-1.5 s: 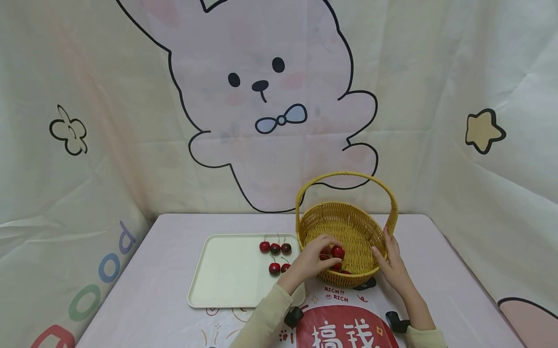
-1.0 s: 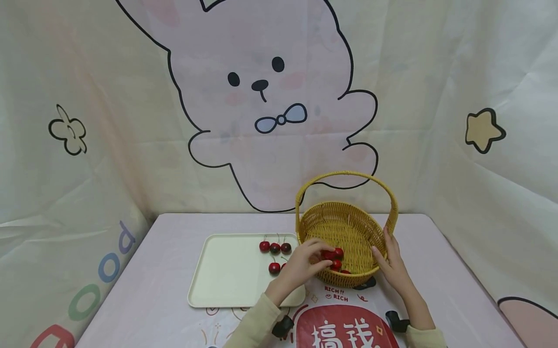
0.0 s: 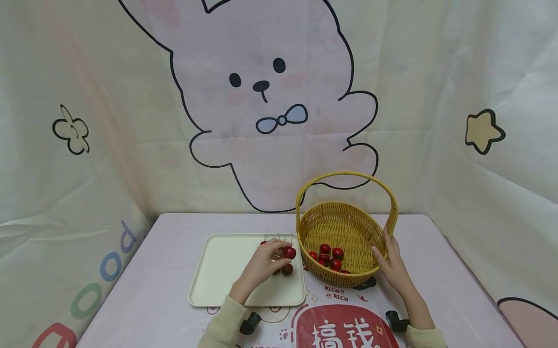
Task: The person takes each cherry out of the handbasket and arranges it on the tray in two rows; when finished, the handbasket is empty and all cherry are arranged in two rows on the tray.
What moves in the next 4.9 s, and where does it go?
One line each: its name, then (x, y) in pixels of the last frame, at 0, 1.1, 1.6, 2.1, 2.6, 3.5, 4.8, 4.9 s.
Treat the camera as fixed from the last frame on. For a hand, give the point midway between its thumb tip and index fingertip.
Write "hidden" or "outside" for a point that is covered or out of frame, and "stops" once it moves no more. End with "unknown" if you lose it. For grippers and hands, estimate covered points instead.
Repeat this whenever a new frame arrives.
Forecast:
red cherry: (289, 253) (264, 255) (263, 262) (262, 266) stops
left hand: (295, 255) (268, 257) (267, 264) stops

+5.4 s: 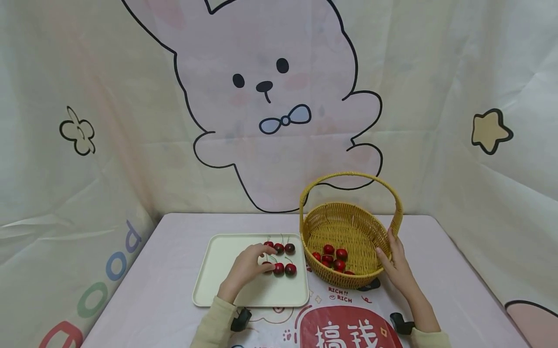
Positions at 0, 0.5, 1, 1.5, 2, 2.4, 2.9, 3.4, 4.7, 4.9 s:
left hand: (279, 261) (308, 261) (335, 262) (343, 256) (346, 253) stops

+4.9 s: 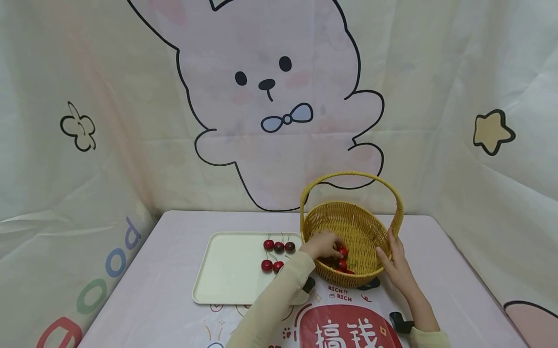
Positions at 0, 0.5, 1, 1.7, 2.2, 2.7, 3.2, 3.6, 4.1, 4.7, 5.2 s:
red cherry: (344, 251) (347, 247) (349, 246) (342, 246) (334, 248) (320, 248) (303, 247) (290, 245) (271, 242) (257, 244) (255, 246)
left hand: (350, 254) (355, 248) (356, 247) (349, 248) (341, 250) (326, 252) (308, 251) (295, 247) (276, 244) (261, 245) (258, 246)

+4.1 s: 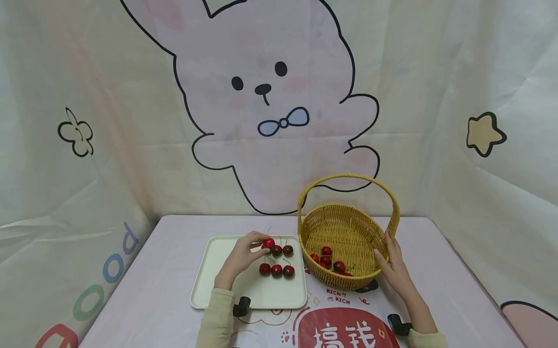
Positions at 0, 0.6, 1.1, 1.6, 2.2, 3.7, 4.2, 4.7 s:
red cherry: (269, 245) (255, 247) (253, 249) (255, 247) (256, 247) hidden (256, 248) (256, 248)
left hand: (273, 247) (258, 248) (256, 249) (258, 247) (258, 247) (288, 243) (316, 251) (336, 255)

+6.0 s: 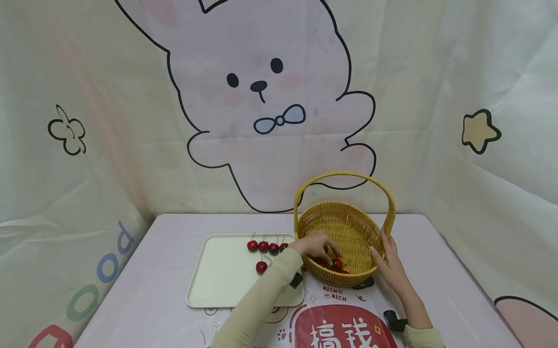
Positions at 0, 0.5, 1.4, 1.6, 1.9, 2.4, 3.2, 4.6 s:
red cherry: (337, 263) (337, 263) (342, 254) (343, 251) (342, 249) (337, 250) (321, 259) (282, 262)
left hand: (342, 263) (343, 266) (347, 257) (348, 253) (347, 252) (342, 254) (328, 263) (288, 266)

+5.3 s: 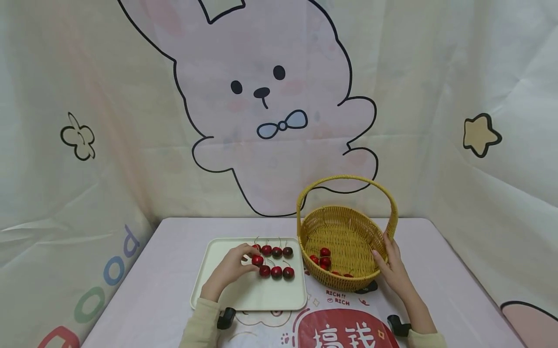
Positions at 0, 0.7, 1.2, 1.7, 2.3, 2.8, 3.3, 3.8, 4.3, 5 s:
left hand: (263, 264) (254, 272) (257, 272) (258, 272) (259, 272) (258, 272) (258, 270) (258, 265) (276, 264) (309, 266)

